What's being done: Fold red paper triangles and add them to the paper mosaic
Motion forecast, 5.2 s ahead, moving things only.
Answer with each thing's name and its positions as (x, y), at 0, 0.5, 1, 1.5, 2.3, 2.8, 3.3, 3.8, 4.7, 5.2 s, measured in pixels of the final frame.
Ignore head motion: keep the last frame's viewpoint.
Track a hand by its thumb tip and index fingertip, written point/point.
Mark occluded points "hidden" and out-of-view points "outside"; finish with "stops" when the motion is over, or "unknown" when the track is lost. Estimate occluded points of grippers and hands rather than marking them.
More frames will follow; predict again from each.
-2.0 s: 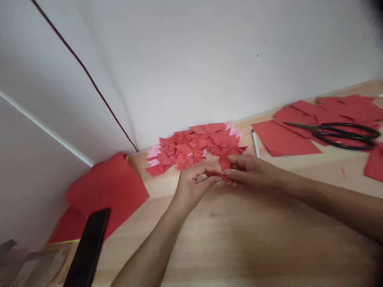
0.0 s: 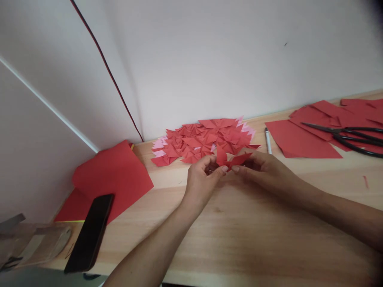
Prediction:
left hand: (229, 166)/(226, 167) (225, 165)/(222, 164) (228, 166)/(226, 167) (230, 167)/(226, 168) (230, 170)/(228, 174) (232, 169)/(226, 173) (230, 171)/(228, 175) (233, 171)/(228, 177) (226, 167)/(223, 171) (229, 175)/(226, 176)
right hand: (232, 168)/(233, 170) (230, 167)/(231, 164) (231, 167)/(230, 166) (232, 168)/(229, 167) (229, 171)/(233, 172) (230, 166)/(231, 175) (231, 167)/(230, 168) (230, 166)/(231, 173) (232, 166)/(231, 165) (228, 172)/(225, 175)

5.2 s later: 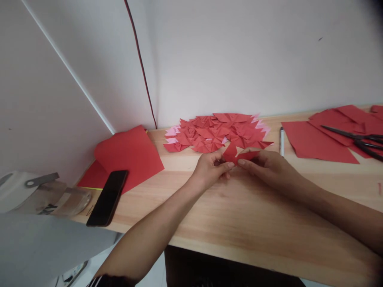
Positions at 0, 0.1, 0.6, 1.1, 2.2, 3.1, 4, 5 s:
red folded origami paper piece: (235, 155) (235, 155) (235, 154) (238, 153) (237, 169) (244, 171) (237, 171) (231, 153)
left hand: (238, 164)/(235, 165) (238, 164)/(234, 166) (237, 163)/(230, 170) (236, 161)/(233, 156) (236, 163)/(235, 164) (238, 162)/(240, 164) (237, 161)/(234, 167) (227, 149)/(223, 155)
right hand: (237, 160)/(234, 164) (237, 159)/(236, 166) (238, 160)/(236, 164) (242, 156)/(240, 157) (241, 159)/(246, 166) (241, 158)/(249, 167) (240, 160)/(246, 171) (236, 163)/(237, 161)

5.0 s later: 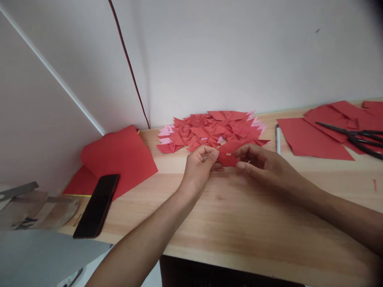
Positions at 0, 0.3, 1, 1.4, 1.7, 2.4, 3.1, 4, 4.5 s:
red folded origami paper piece: (227, 154) (236, 156) (232, 153) (244, 162) (242, 158) (239, 153) (232, 149) (236, 153) (237, 154)
left hand: (223, 150)/(220, 156) (230, 157)/(228, 160) (229, 156)/(228, 160) (239, 164)/(239, 169) (237, 161)/(235, 165) (228, 164)/(237, 158) (227, 154)/(222, 155) (237, 159)/(236, 163) (241, 164)/(237, 166)
right hand: (233, 164)/(234, 161) (236, 162)/(240, 165) (236, 160)/(234, 153) (238, 159)/(237, 167) (247, 143)/(248, 162) (239, 154)/(248, 163) (241, 161)/(238, 152) (242, 156)/(244, 156) (239, 158)/(241, 158)

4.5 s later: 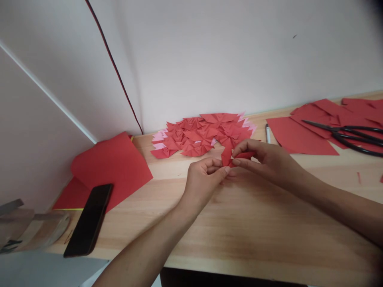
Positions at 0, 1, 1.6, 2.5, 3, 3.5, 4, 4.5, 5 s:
red folded origami paper piece: (230, 157) (228, 154) (226, 153) (231, 156) (229, 158) (234, 170) (228, 162) (231, 167) (226, 171)
left hand: (234, 167)/(231, 169) (227, 160)/(226, 165) (224, 159)/(223, 163) (230, 163)/(229, 164) (225, 160)/(221, 162) (230, 167)/(226, 169) (224, 163)/(219, 166) (227, 165)/(224, 167) (226, 163)/(223, 166)
right hand: (232, 160)/(234, 160) (234, 158)/(237, 155) (237, 162)/(237, 160) (231, 160)/(234, 161) (230, 165)/(227, 159) (232, 164)/(229, 165) (242, 145)/(235, 167) (229, 166)/(234, 168) (230, 168)/(234, 172)

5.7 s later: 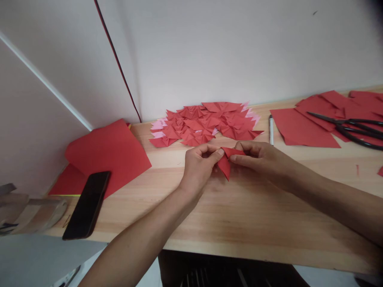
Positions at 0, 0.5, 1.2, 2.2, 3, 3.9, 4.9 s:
red folded origami paper piece: (226, 160) (226, 163) (226, 163) (230, 159) (231, 163) (235, 148) (231, 145)
left hand: (226, 151)/(223, 154) (230, 151)/(227, 154) (229, 150)/(224, 153) (225, 150)/(222, 151) (230, 152)/(226, 154) (237, 154)/(229, 163) (234, 151)/(231, 160)
right hand: (227, 158)/(242, 164) (228, 159)/(243, 164) (231, 161)/(239, 163) (233, 153)/(241, 158) (231, 156)/(242, 160) (240, 136)/(243, 153) (239, 144)/(238, 143)

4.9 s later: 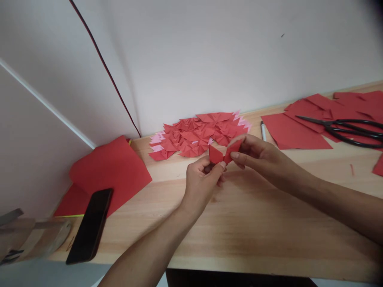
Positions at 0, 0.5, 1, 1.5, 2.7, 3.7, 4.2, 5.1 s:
red folded origami paper piece: (224, 155) (222, 157) (230, 161) (234, 164) (225, 159) (226, 160) (235, 173) (237, 163)
left hand: (227, 161)/(226, 170) (229, 164)/(227, 171) (218, 163)/(224, 157) (218, 165)/(227, 159) (231, 163)/(226, 175) (228, 162)/(226, 162) (229, 169)/(230, 175) (233, 165)/(230, 170)
right hand: (231, 155)/(231, 153) (231, 155)/(230, 154) (234, 155)/(242, 156) (238, 155)/(245, 160) (230, 153)/(234, 161) (231, 158)/(231, 160) (228, 164)/(231, 169) (231, 148)/(236, 163)

